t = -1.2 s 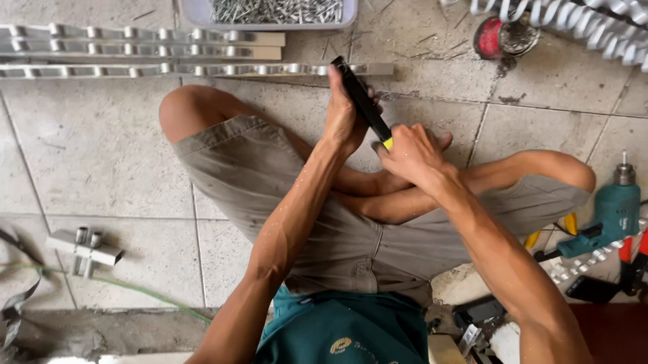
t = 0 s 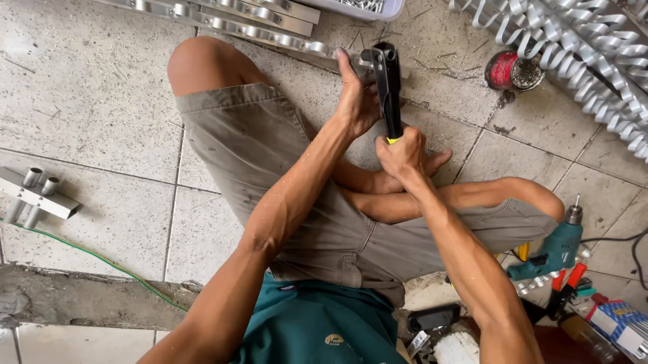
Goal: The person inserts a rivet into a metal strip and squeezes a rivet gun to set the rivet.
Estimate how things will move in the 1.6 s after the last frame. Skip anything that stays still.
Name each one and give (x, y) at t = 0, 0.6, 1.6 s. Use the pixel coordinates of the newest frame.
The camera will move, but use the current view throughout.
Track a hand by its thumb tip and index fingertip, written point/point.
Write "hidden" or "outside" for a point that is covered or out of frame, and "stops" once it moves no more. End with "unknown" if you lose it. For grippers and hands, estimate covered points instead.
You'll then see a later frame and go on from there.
rivet gun with yellow handles: (390, 96) (520, 143) (298, 43)
metal strip with wavy trim: hidden (600, 115) (542, 93)
left hand: (336, 50)/(372, 83) (512, 164)/(496, 157) (307, 20)/(305, 34)
right hand: (383, 136)/(394, 150) (627, 96)/(585, 125) (564, 124)/(545, 96)

